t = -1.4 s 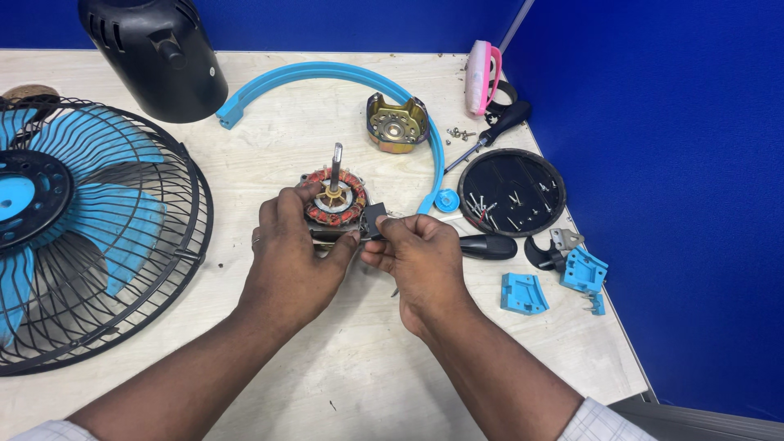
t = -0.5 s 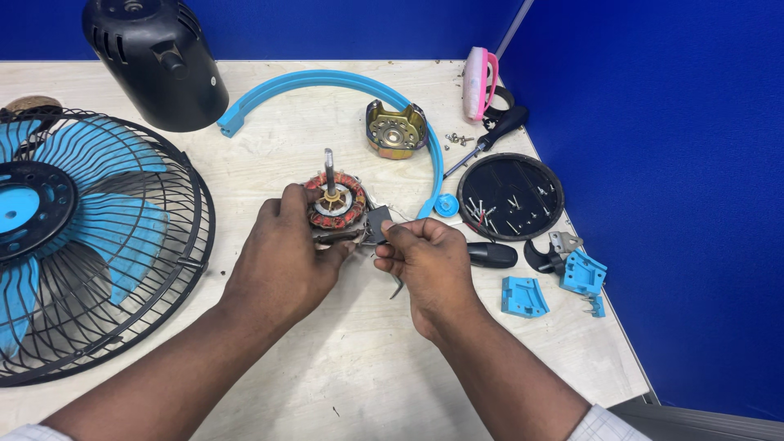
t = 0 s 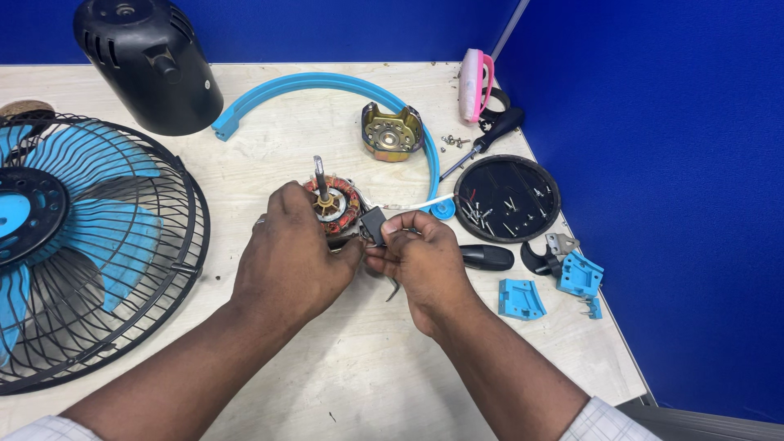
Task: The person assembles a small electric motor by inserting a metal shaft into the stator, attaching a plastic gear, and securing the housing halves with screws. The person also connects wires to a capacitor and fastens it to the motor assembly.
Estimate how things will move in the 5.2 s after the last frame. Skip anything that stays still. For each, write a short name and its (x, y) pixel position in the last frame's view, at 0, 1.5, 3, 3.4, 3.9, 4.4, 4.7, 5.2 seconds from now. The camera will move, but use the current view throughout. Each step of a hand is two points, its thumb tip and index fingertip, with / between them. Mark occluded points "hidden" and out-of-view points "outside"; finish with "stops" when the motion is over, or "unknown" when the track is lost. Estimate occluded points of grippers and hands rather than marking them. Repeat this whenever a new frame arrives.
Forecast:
left hand: (353, 253)/(300, 207) (358, 238)/(304, 194) (359, 230)/(321, 183) (359, 232)/(323, 176) (361, 225)/(329, 178) (367, 238)/(326, 172) stops
right hand: (391, 227)/(382, 229) (380, 217)/(378, 223) (379, 215)/(380, 217) (376, 221)/(373, 226) (384, 222)/(375, 227) (395, 228)/(384, 234) (394, 224)/(385, 231) (391, 220)/(381, 225)

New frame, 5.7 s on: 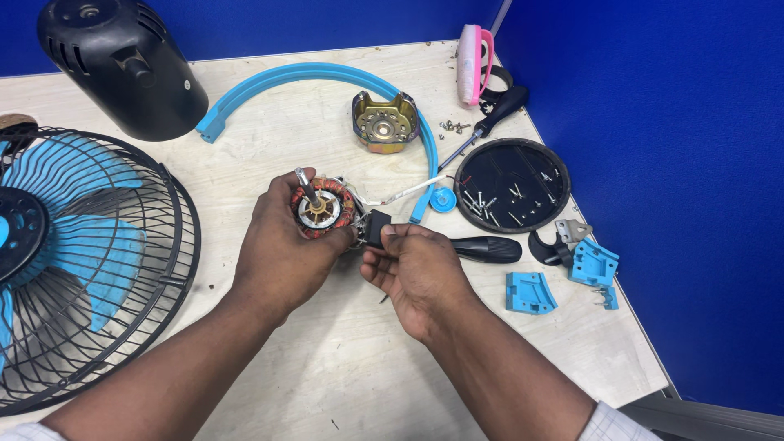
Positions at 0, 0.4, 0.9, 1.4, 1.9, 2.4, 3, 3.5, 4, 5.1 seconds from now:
electric motor with copper windings and shaft: (322, 211) (325, 211) (328, 215) (324, 219) (328, 225) (327, 244) (331, 241) (327, 241) (332, 232) (332, 232)
black wired capacitor: (377, 228) (381, 231) (373, 216) (377, 206) (392, 191) (376, 210) (394, 208) (396, 218) (398, 204) (398, 204)
left hand: (348, 235)/(301, 177) (352, 232)/(297, 179) (350, 242)/(303, 176) (348, 255)/(291, 170) (349, 262)/(304, 173) (338, 281)/(308, 182) (335, 282)/(298, 196) (333, 276)/(298, 198) (334, 265)/(269, 218) (460, 209)/(468, 193)
right hand: (385, 228)/(377, 234) (382, 233)/(376, 241) (371, 220)/(380, 223) (365, 234)/(395, 182) (392, 225)/(396, 172) (386, 230)/(369, 188) (391, 254)/(397, 202) (409, 258)/(412, 226) (466, 221)/(465, 209) (491, 211)/(483, 195)

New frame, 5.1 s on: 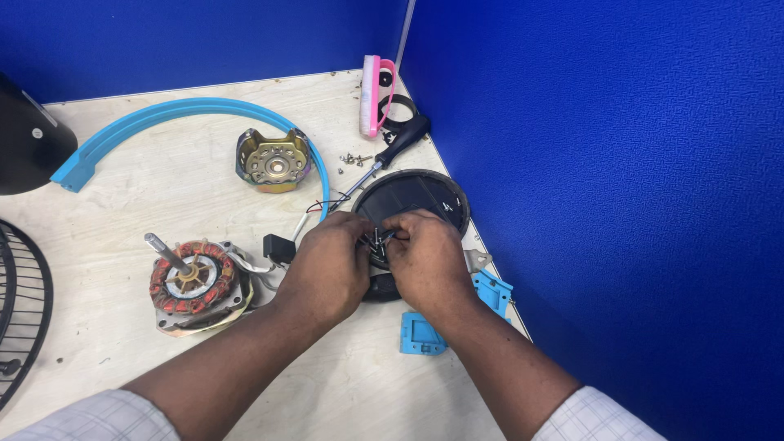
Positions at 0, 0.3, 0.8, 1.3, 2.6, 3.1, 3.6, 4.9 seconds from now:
silver screw: hidden hidden (403, 231) (329, 270) (243, 375) (254, 399) (232, 418) (220, 365)
left hand: (360, 246)/(369, 228) (354, 253)/(373, 234) (364, 244)/(374, 222) (333, 278)/(332, 271) (232, 375)/(245, 368) (236, 408)/(250, 403) (221, 419)/(236, 411) (204, 411)/(211, 361)
right hand: (395, 244)/(388, 228) (392, 247)/(386, 228) (396, 225)/(395, 224) (338, 259)/(338, 257) (248, 372)/(252, 367) (265, 381)/(259, 398) (242, 425)/(241, 403) (233, 373)/(238, 357)

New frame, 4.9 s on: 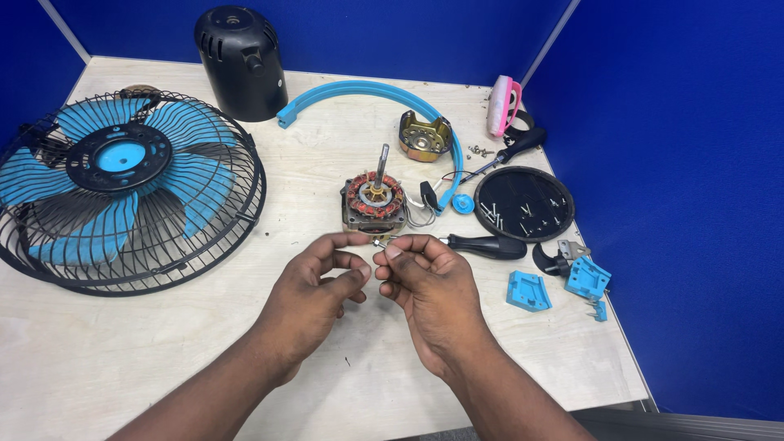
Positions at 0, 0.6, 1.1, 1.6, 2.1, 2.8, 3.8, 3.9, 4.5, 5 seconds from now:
silver screw: (381, 245) (373, 227) (371, 214) (375, 219) (369, 237) (372, 278) (388, 265) (389, 267) (418, 248) (419, 248)
left hand: (369, 270)/(367, 247) (371, 245)/(368, 240) (354, 249)/(366, 230) (358, 261)/(371, 244) (374, 247)/(370, 243) (359, 274)/(365, 277) (321, 248)/(320, 242) (322, 249)/(320, 240) (347, 228)/(345, 224) (353, 245)/(347, 240)
right hand: (392, 251)/(391, 245) (383, 223)/(380, 227) (381, 214)/(380, 215) (388, 219)/(387, 221) (383, 236)/(382, 237) (391, 260)/(390, 269) (394, 274)/(393, 266) (397, 276)/(396, 269) (427, 251)/(417, 256) (427, 247)/(422, 245)

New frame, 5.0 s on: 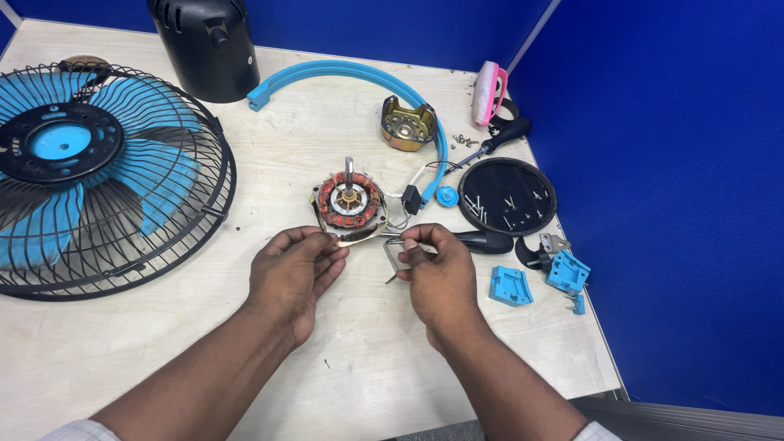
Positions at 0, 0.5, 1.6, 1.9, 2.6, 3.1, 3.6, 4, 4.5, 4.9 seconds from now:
electric motor with copper windings and shaft: (350, 206) (345, 199) (347, 206) (346, 209) (346, 208) (347, 206) (348, 202) (348, 197) (322, 194) (324, 195)
black wired capacitor: (412, 198) (406, 217) (400, 203) (400, 203) (400, 203) (400, 203) (400, 202) (400, 194) (355, 146) (340, 150)
silver screw: (397, 243) (425, 247) (353, 232) (350, 237) (350, 240) (382, 236) (365, 240) (374, 224) (355, 209) (359, 219)
left hand: (328, 240)/(322, 234) (310, 218)/(306, 217) (329, 241)/(338, 248) (331, 252)/(340, 254) (334, 252)/(344, 253) (327, 255)/(318, 242) (338, 245)/(332, 203) (351, 233)/(329, 189) (302, 191)/(286, 178) (297, 206)/(283, 182)
right hand: (406, 242)/(401, 239) (433, 243)/(426, 245) (365, 231)/(365, 226) (359, 235)/(357, 231) (361, 242)/(357, 237) (385, 229)/(381, 224) (378, 232)/(368, 234) (388, 216)/(378, 217) (368, 201)/(364, 202) (374, 213)/(371, 210)

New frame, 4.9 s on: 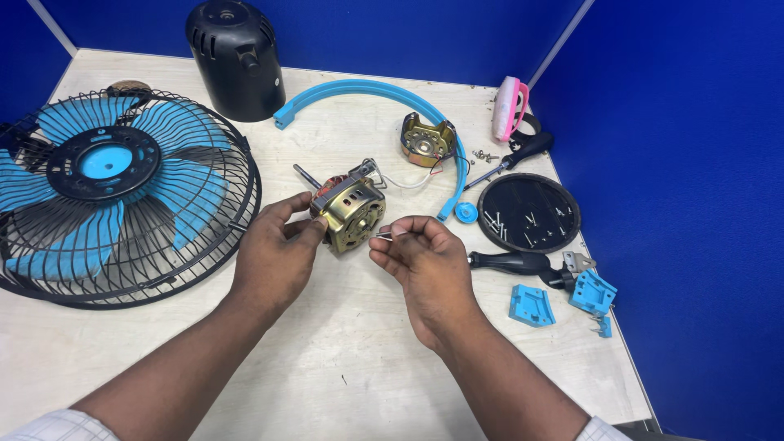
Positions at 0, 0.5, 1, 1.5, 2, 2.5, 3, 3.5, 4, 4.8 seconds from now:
electric motor with copper windings and shaft: (348, 212) (355, 212) (365, 212) (363, 218) (362, 220) (365, 224) (365, 224) (390, 228) stops
black wired capacitor: (364, 169) (377, 175) (389, 177) (384, 182) (382, 183) (386, 185) (386, 185) (371, 190) stops
silver screw: (381, 236) (416, 242) hidden hidden hidden hidden hidden hidden hidden hidden
left hand: (321, 223)/(308, 199) (354, 237)/(322, 192) (356, 243)/(329, 190) (364, 254)/(330, 205) (362, 255)/(315, 206) (351, 273)/(311, 207) (356, 271)/(314, 208) (355, 294)/(357, 241) (371, 288)/(362, 228) (365, 279)/(351, 215)
right hand: (396, 230)/(393, 228) (429, 226)/(419, 226) (407, 231)/(402, 215) (405, 237)/(399, 219) (423, 245)/(413, 230) (426, 252)/(416, 234) (422, 265)/(410, 253) (401, 242)/(405, 241) (406, 241)/(402, 242) (403, 229)/(405, 242)

